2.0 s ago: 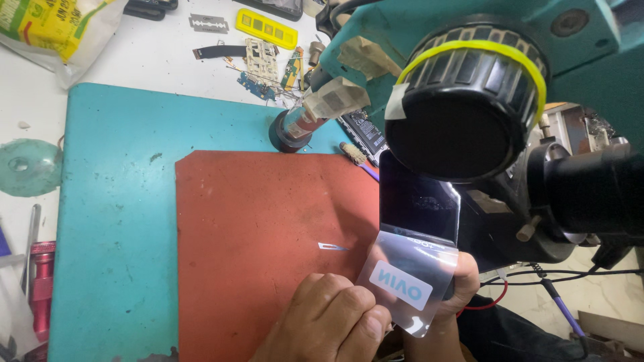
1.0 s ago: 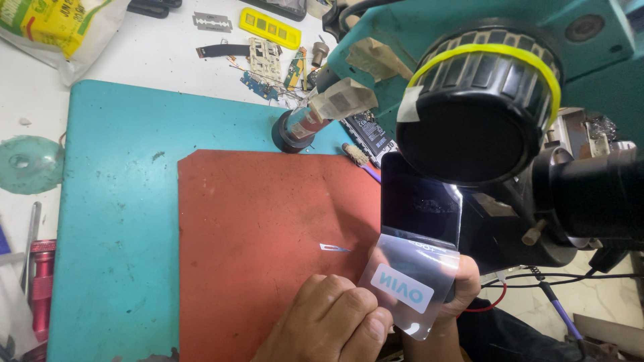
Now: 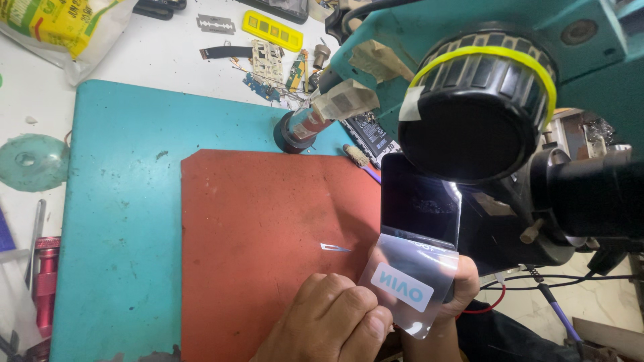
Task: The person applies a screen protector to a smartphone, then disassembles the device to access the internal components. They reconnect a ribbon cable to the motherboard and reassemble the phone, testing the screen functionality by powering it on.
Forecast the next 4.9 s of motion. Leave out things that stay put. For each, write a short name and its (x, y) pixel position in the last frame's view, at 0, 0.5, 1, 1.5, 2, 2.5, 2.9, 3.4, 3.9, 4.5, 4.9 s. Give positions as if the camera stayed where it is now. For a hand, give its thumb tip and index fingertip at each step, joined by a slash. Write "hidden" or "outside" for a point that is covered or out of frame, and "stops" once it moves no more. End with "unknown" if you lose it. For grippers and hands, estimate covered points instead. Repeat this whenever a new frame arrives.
black smartphone with open back: (420, 229) (405, 224) (416, 217) (421, 223) (421, 227) (419, 228) (418, 228) (415, 226) (405, 228) (361, 318) (333, 360)
clear NIVO protective film: (406, 283) (399, 278) (411, 282) (411, 289) (413, 289) (412, 288) (410, 289) (407, 287) (398, 273) (354, 300) hidden
left hand: (388, 316)/(377, 324) (378, 317)/(379, 308) (381, 315)/(379, 317) (383, 325)/(380, 320) (383, 326)/(382, 322) (385, 329)/(382, 320) (381, 329)/(381, 322) (381, 328)/(378, 321) (365, 308)/(359, 304) (369, 351)/(340, 249) (293, 356)/(281, 315)
right hand: (459, 265)/(406, 273) (442, 253)/(382, 263) (450, 243)/(410, 229) (455, 253)/(410, 246) (453, 260)/(416, 266) (452, 262)/(416, 263) (450, 262)/(410, 263) (448, 259)/(406, 255) (432, 270)/(377, 233) outside/(346, 301) outside/(333, 342)

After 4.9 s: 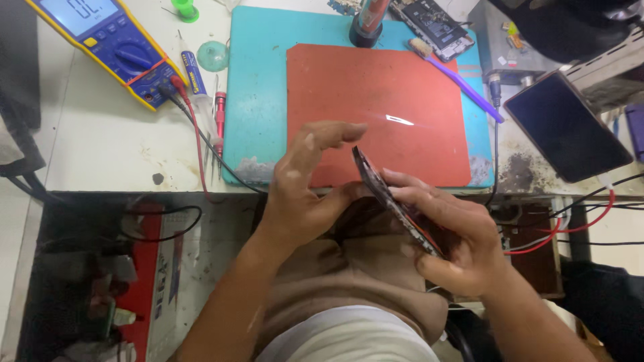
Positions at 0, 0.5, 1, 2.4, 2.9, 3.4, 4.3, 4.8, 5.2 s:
black smartphone with open back: (399, 206) (374, 182) (368, 172) (377, 173) (375, 174) (371, 177) (377, 176) stops
black ribbon cable with small board: hidden (390, 167) (384, 162) (385, 165) (384, 166) (378, 171) (393, 164) (397, 155) (397, 162)
left hand: (366, 185)/(356, 132) (332, 181)/(350, 166) (326, 188)/(339, 163) (350, 195)/(340, 164) (343, 171)/(339, 161) (338, 178)/(334, 166) (364, 163)/(364, 156) (378, 145)/(393, 146) (375, 163)/(376, 152)
right hand: (420, 252)/(400, 189) (402, 226)/(366, 166) (392, 207)/(380, 138) (425, 198)/(424, 145) (423, 196)/(422, 144) (420, 194)/(419, 144) (421, 192)/(419, 150) (418, 190)/(421, 144) (421, 186)/(429, 145)

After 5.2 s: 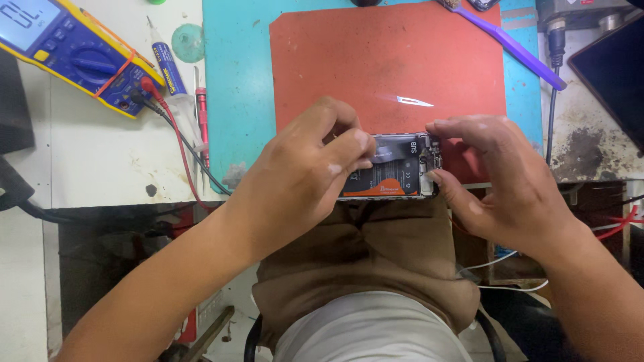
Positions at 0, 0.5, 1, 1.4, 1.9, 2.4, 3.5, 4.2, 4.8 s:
black smartphone with open back: (375, 170) (367, 168) (367, 168) (370, 163) (373, 147) (380, 140) (377, 166) (394, 113) (504, 97)
black ribbon cable with small board: (394, 152) (332, 82) (326, 68) stops
left hand: (364, 157)/(361, 146) (302, 72)/(298, 59) (277, 119)/(277, 84) (333, 199)/(321, 147) (341, 185)/(334, 139) (334, 181)/(334, 136) (338, 205)/(330, 165) (348, 123)/(336, 92) (474, 70)/(489, 41)
right hand: (434, 172)/(442, 122) (474, 133)/(488, 101) (465, 138)/(470, 122) (470, 135)/(478, 120) (374, 196)/(371, 149) (371, 171)/(353, 154) (436, 200)/(477, 163) (449, 124)/(466, 100) (540, 141)/(572, 132)

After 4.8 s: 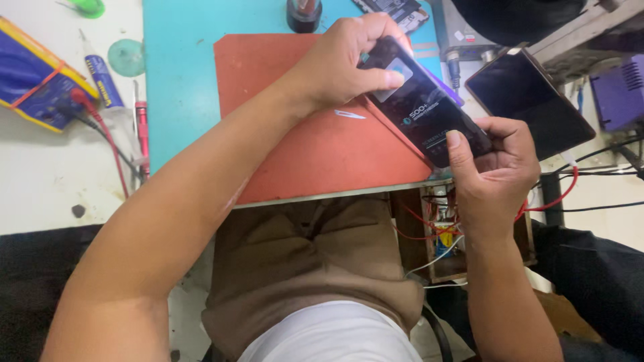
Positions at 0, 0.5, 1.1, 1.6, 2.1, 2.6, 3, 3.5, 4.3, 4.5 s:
black smartphone with open back: (423, 106) (429, 125) (429, 126) (410, 85) (398, 84) (398, 87) (392, 94) (395, 87) (384, 92) (385, 109)
clear NIVO protective film: (409, 90) (416, 105) (415, 106) (422, 51) (419, 48) (427, 55) (435, 53) (401, 108) (400, 115) (396, 123)
left hand: (397, 82)/(405, 59) (398, 105)/(410, 84) (411, 105)/(430, 68) (394, 16)/(434, 48) (393, 6)/(435, 48) (408, 13)/(441, 57) (401, 23)/(429, 63) (427, 79)/(439, 69) (415, 65)/(424, 80) (408, 79)/(416, 95)
right hand: (453, 136)/(473, 128) (472, 113)/(461, 107) (430, 134)/(442, 124) (410, 97)/(420, 81) (400, 93)/(438, 81) (453, 61)/(476, 37) (449, 46)/(465, 37) (385, 139)/(388, 134) (449, 106)/(445, 104) (445, 119)/(440, 113)

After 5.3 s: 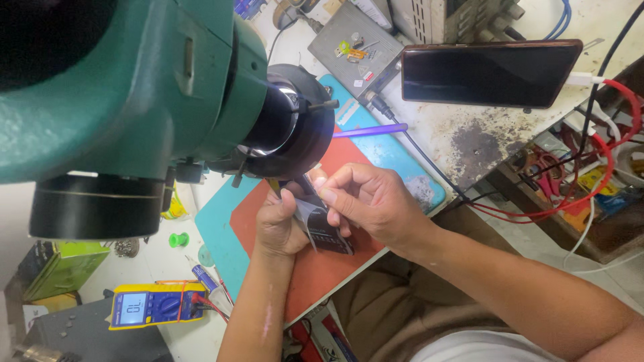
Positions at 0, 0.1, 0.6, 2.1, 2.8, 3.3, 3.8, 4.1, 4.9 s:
black smartphone with open back: (314, 209) (314, 210) (309, 207) (299, 181) (300, 180) (300, 184) (298, 179) (279, 175) (278, 177)
clear NIVO protective film: (316, 222) (315, 222) (307, 216) (306, 213) (315, 210) (321, 251) (318, 246) (312, 235) (310, 241)
left hand: (283, 193)/(319, 178) (283, 193)/(318, 178) (283, 192)/(310, 169) (244, 167)/(311, 148) (248, 162)/(307, 143) (244, 166)/(311, 143) (240, 161)/(305, 140) (218, 165)/(287, 134) (223, 167)/(288, 148)
right hand: (328, 193)/(326, 199) (328, 193)/(326, 199) (326, 190)/(326, 196) (327, 200)/(316, 206) (331, 198)/(333, 196) (335, 255)/(343, 255) (337, 246)/(330, 244) (333, 232)/(322, 236) (316, 247)/(318, 234)

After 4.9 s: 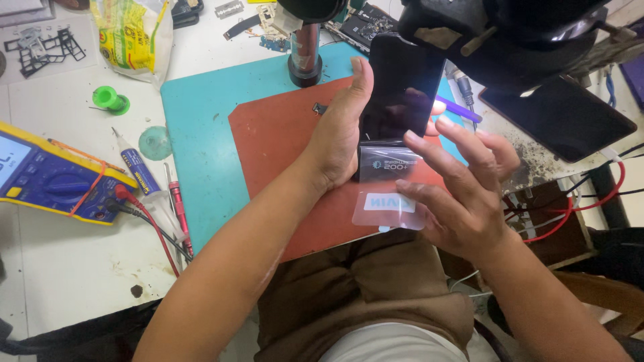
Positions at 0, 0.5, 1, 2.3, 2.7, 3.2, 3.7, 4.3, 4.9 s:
clear NIVO protective film: (389, 191) (404, 170) (399, 204) (394, 200) (391, 200) (391, 199) (403, 190) (413, 175) (411, 168)
left hand: (352, 58)/(420, 85) (364, 63)/(427, 78) (363, 64)/(430, 83) (362, 65)/(432, 86) (360, 64)/(434, 88) (361, 64)/(431, 86) stops
right hand: (399, 198)/(404, 186) (417, 165)/(426, 162) (409, 210)/(405, 198) (415, 205)/(400, 206) (412, 209)/(399, 206) (419, 212)/(403, 206) (425, 206)/(416, 195) (426, 190)/(450, 163) (423, 188)/(451, 164)

